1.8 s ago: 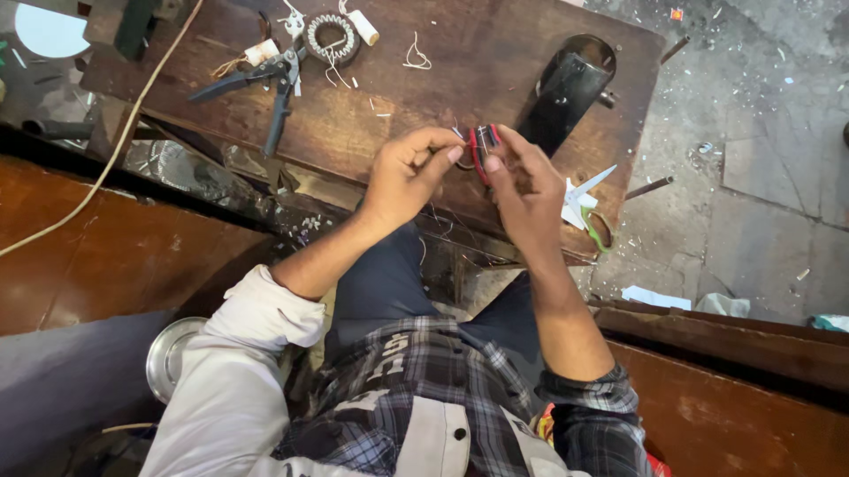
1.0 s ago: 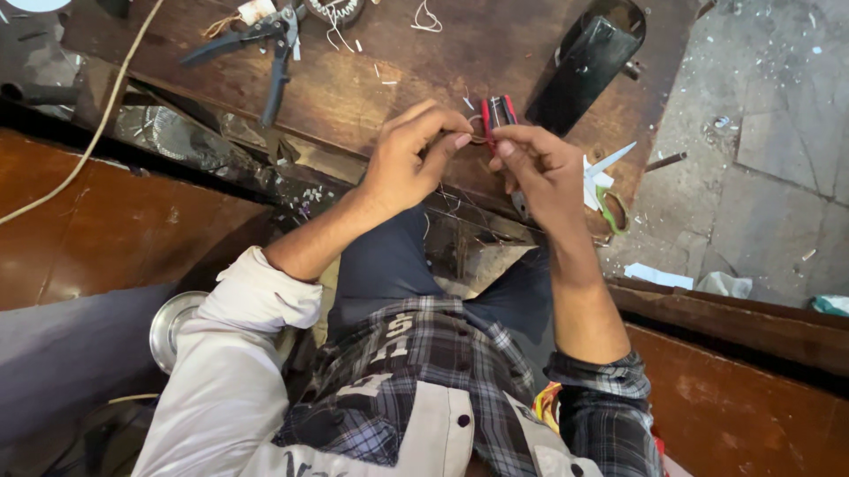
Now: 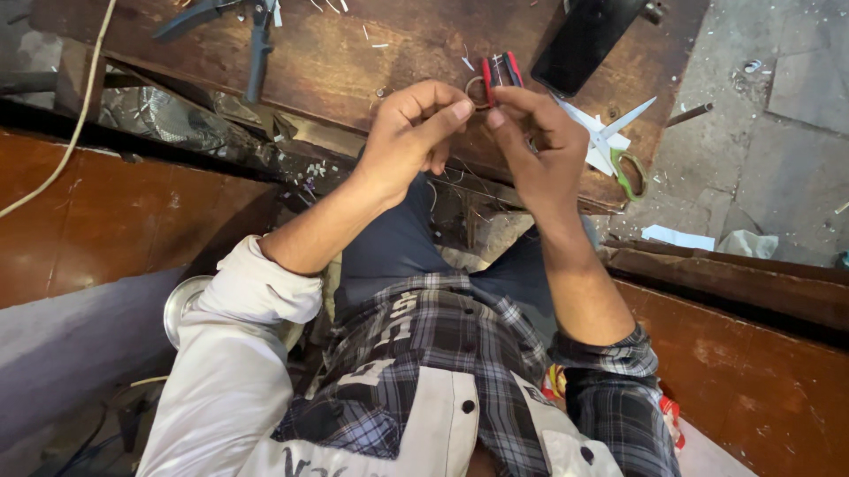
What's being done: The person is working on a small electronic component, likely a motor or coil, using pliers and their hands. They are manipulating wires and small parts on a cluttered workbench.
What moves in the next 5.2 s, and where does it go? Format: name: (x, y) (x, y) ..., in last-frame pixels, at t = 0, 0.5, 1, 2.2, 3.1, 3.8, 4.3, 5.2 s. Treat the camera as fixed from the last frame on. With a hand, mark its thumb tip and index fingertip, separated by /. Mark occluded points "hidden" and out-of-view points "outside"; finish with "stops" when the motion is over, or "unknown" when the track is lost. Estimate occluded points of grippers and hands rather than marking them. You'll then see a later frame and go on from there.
thin copper wire: (482, 107) (490, 115) (491, 109) (484, 121) (479, 157) (475, 154) stops
left hand: (463, 106)/(467, 111) (472, 102)/(480, 101) (454, 96)/(459, 101) (455, 121)/(463, 114) (464, 132)/(434, 157) (467, 140)/(453, 157) (462, 144)/(454, 159) (460, 141)/(466, 138)
right hand: (495, 118)/(498, 97) (501, 126)/(514, 99) (545, 132)/(531, 115) (507, 136)/(506, 134) (497, 139)/(498, 142) (498, 138)/(490, 147) unknown

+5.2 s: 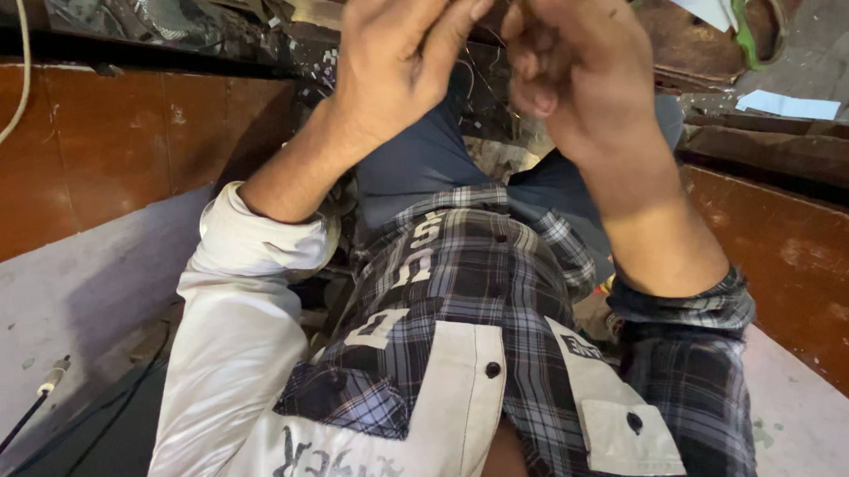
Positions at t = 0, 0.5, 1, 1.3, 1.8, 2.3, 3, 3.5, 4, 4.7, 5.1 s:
thin copper wire: (499, 11) (505, 10) (497, 21) (482, 21) (489, 17) (494, 4) (501, 4) (494, 12) outside outside outside
left hand: outside (473, 5)/outside (478, 6)/outside outside/(473, 22) (458, 11)/outside (472, 25)/outside outside/(459, 2) outside/(430, 21) outside/(445, 15) outside/(435, 6) outside/(436, 25)
right hand: (546, 3)/(532, 22) outside/(501, 43) (513, 48)/outside (491, 39)/(496, 20) (502, 44)/(507, 22) (546, 9)/outside outside (517, 32)/(524, 20) outside outside/(494, 19) (514, 4)/(497, 1)

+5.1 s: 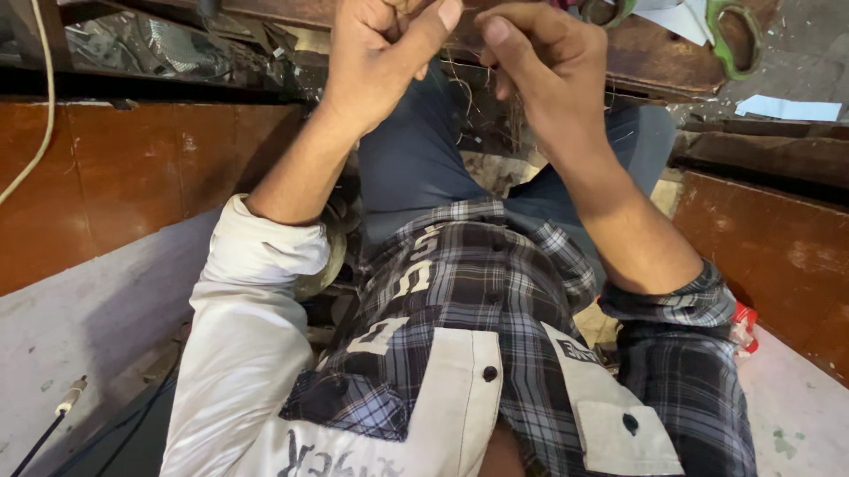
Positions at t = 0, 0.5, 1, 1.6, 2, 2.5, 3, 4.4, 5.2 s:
thin copper wire: (471, 13) (457, 21) (460, 27) (474, 30) (478, 27) (477, 26) (479, 22) (485, 13) (480, 52)
left hand: (448, 9)/(427, 49) (431, 14)/(440, 26) (441, 20)/(439, 50) (460, 24)/(423, 59) (458, 23)/(462, 10) (459, 17)/(465, 15) (460, 17)/(463, 8) (456, 17)/(460, 1) (387, 82)/(397, 73)
right hand: (496, 27)/(482, 26) (470, 45)/(470, 9) (471, 36)/(470, 21) (488, 39)/(499, 25) (499, 31)/(482, 23) (492, 37)/(492, 24) (492, 33)/(477, 30) (508, 16)/(482, 3) outside

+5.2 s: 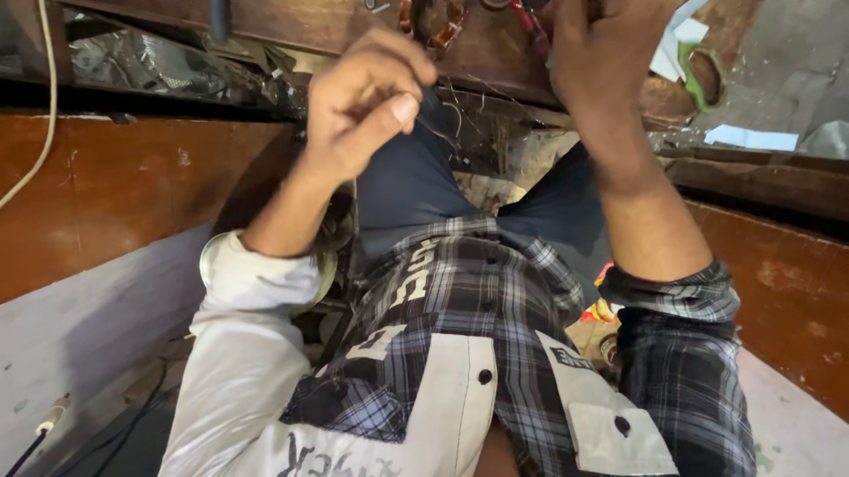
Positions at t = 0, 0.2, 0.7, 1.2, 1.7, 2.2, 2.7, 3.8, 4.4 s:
thin copper wire: (484, 73) (464, 64) (415, 97) (446, 42) (404, 69) outside (416, 56) (345, 95) (323, 75)
left hand: (399, 97)/(408, 89) (342, 107)/(352, 92) (381, 191)/(387, 179) (412, 217)/(420, 189) (350, 112)/(361, 87) outside (389, 81)/(371, 47) (353, 172)/(346, 133) (265, 146)/outside
right hand: outside/(575, 3) outside (460, 50)/(446, 12) outside (443, 18)/outside outside (430, 58)/outside (342, 46)/(333, 15) (362, 65)/(354, 37)

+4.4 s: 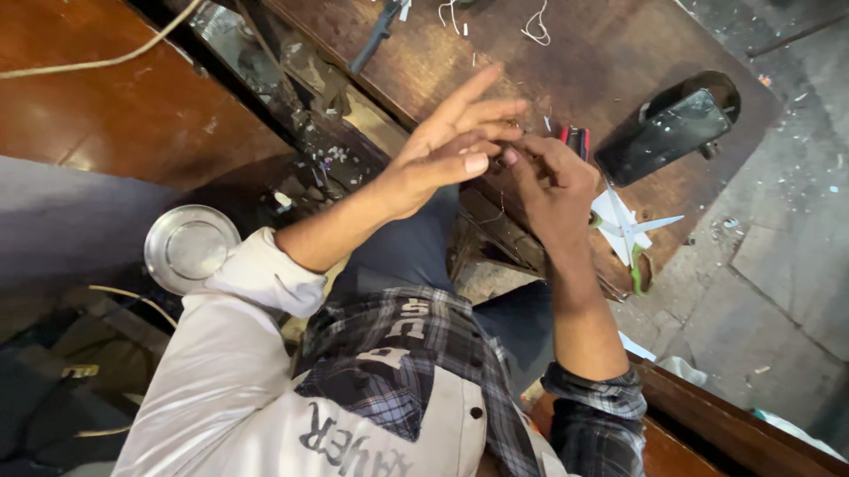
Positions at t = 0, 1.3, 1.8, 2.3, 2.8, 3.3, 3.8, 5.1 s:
thin copper wire: (507, 146) (531, 117) (534, 102) (525, 122) (519, 124) (532, 138) (538, 133) (539, 145)
left hand: (479, 165)/(492, 75) (493, 106)/(490, 68) (512, 100)/(514, 97) (517, 117)/(521, 105) (512, 103)/(515, 84) (497, 154)/(503, 81) (517, 135)/(524, 132) (524, 153)/(523, 150)
right hand: (513, 152)/(521, 135) (551, 116)/(545, 111) (564, 108)/(559, 104) (527, 124)/(533, 113) (532, 150)/(530, 145) (537, 144)/(540, 134) (557, 136)/(557, 126) (555, 142)/(547, 141)

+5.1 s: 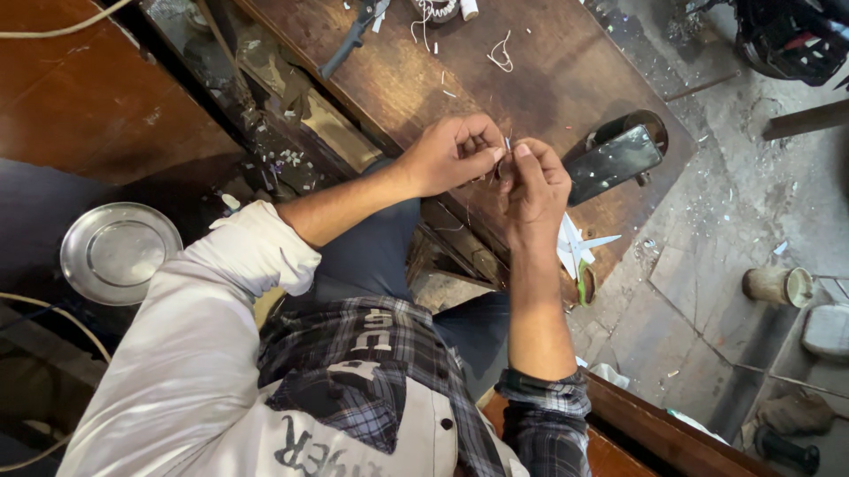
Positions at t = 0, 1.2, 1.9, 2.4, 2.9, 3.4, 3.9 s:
thin copper wire: (509, 150) (520, 154) (516, 152) (509, 152) (518, 156) (522, 139) (556, 129)
left hand: (497, 155)/(495, 153) (502, 156)/(502, 156) (501, 148)/(505, 150) (496, 147)/(493, 156) (495, 152)/(492, 151) (506, 123)/(503, 134) (538, 140)/(537, 139)
right hand: (524, 148)/(516, 147) (541, 153)/(537, 151) (530, 156)/(536, 150) (520, 165)/(522, 154) (541, 158)/(546, 153) (545, 146)/(544, 139) (575, 119)/(576, 110)

